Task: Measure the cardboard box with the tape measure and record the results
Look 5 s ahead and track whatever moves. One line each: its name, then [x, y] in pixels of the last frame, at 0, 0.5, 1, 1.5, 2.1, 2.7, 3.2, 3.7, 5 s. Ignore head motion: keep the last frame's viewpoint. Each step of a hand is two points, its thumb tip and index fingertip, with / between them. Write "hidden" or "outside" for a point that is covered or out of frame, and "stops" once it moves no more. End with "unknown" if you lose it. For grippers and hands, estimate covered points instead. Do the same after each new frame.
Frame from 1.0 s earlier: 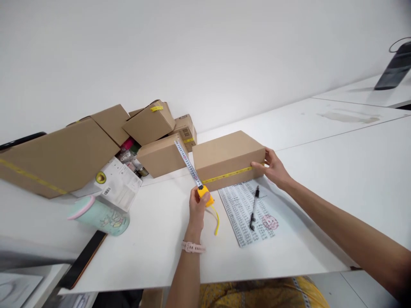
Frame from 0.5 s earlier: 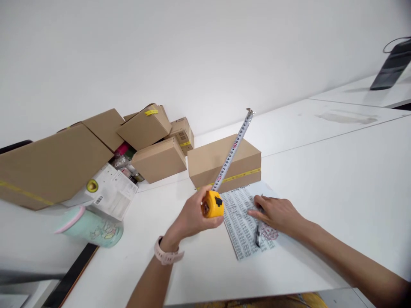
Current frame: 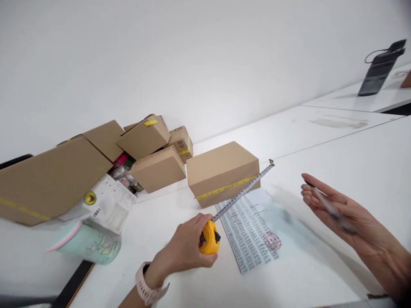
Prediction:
yellow tape measure: [209, 238] [220, 259] [210, 192] [201, 158] stops
black and clear pen: [330, 208] [352, 224] [332, 228] [316, 223] [297, 219] [294, 221] [294, 223] [294, 222] [289, 219]
left hand: [212, 256]/[215, 224] [222, 283]/[229, 240] [220, 204]/[207, 171] [212, 172]/[211, 163] [289, 297]/[277, 254] stops
right hand: [313, 199]/[303, 181] [308, 193]/[301, 190] [301, 201]/[283, 192] [275, 221]/[278, 225] [270, 227]/[283, 236] [271, 229]/[284, 239] [272, 231]/[285, 241] [272, 229]/[284, 239] [272, 227]/[286, 238]

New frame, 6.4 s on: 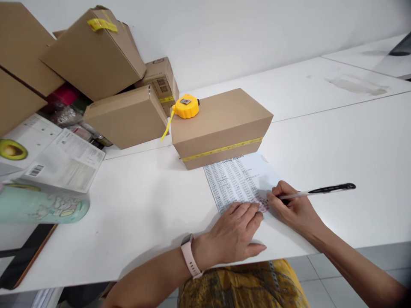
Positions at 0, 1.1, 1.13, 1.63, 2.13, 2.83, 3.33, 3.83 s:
yellow tape measure: [187, 106] [187, 106] [187, 106] [187, 106] [205, 111] [163, 121] [146, 130] [155, 127]
black and clear pen: [311, 192] [322, 195] [327, 196] [262, 202] stops
left hand: [268, 251]/[263, 217] [268, 251]/[264, 217] [269, 252]/[265, 217] [178, 120]/[175, 113] [210, 87]/[205, 94] [158, 98]/[172, 113] [144, 116]/[150, 117] [155, 113]/[160, 114]
right hand: [265, 193]/[277, 202] [270, 189]/[279, 197] [272, 188]/[279, 193] [276, 185]/[269, 170] [288, 175]/[281, 166] [277, 63]/[276, 86] [248, 92]/[251, 106] [246, 95]/[248, 109]

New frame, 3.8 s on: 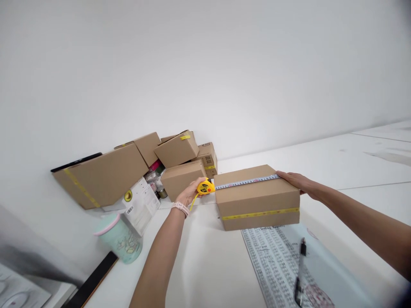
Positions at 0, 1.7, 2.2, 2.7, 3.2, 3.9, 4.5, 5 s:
yellow tape measure: [205, 187] [290, 236] [224, 227] [215, 202] [312, 286] [364, 303] [348, 304] [219, 243]
long cardboard box with yellow tape stripe: [256, 198] [256, 198] [256, 198] [265, 195] [265, 195] [264, 195] [264, 195] [267, 195]
left hand: [208, 180]/[210, 180] [287, 211]/[291, 221] [228, 220]/[224, 218] [214, 191]/[217, 191] [318, 277]/[304, 263] [376, 296]/[343, 273] [365, 299]/[335, 275] [226, 240]/[219, 224]
right hand: [274, 172]/[279, 181] [245, 169]/[244, 170] [305, 173]/[291, 177] [273, 163]/[272, 158] [273, 166]/[268, 160] [272, 166]/[259, 163] [272, 167]/[261, 163] [286, 177]/[302, 166]

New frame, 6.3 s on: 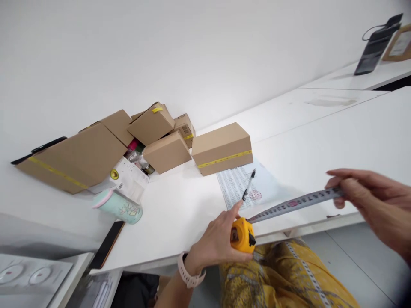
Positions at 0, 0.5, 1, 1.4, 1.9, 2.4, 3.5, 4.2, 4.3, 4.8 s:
yellow tape measure: [243, 236] [211, 167] [207, 140] stops
black and clear pen: [248, 187] [248, 187] [247, 190] [315, 148] [279, 167] [282, 175] stops
left hand: [255, 262]/[244, 204] [220, 178]/[210, 152] [210, 143]/[211, 135] [255, 209]/[250, 188] [262, 213]/[258, 191] [262, 212]/[257, 192] stops
right hand: [331, 181]/[322, 175] [271, 188]/[260, 184] [252, 179]/[253, 186] [288, 159]/[291, 166] [258, 173]/[260, 178] [257, 182]/[260, 184] [259, 184]/[266, 189] stops

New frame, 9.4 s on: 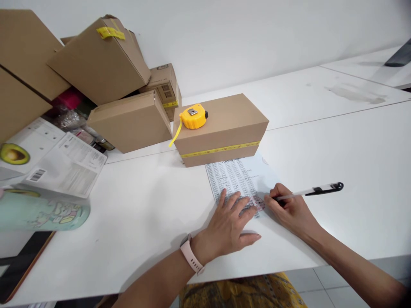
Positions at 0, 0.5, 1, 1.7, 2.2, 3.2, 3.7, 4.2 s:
yellow tape measure: [194, 116] [194, 116] [194, 116] [250, 129] [205, 120] [150, 124] [160, 122] [160, 125]
black and clear pen: [304, 192] [318, 194] [261, 193] stops
left hand: [261, 238]/[257, 209] [260, 238]/[257, 209] [206, 163]/[201, 154] [272, 109]/[247, 113] [217, 101]/[204, 106] [146, 106]/[150, 115] [157, 106]/[158, 113] [158, 108]/[160, 116]
right hand: [264, 197]/[273, 204] [268, 191]/[276, 198] [289, 184]/[278, 165] [300, 136]/[276, 132] unknown

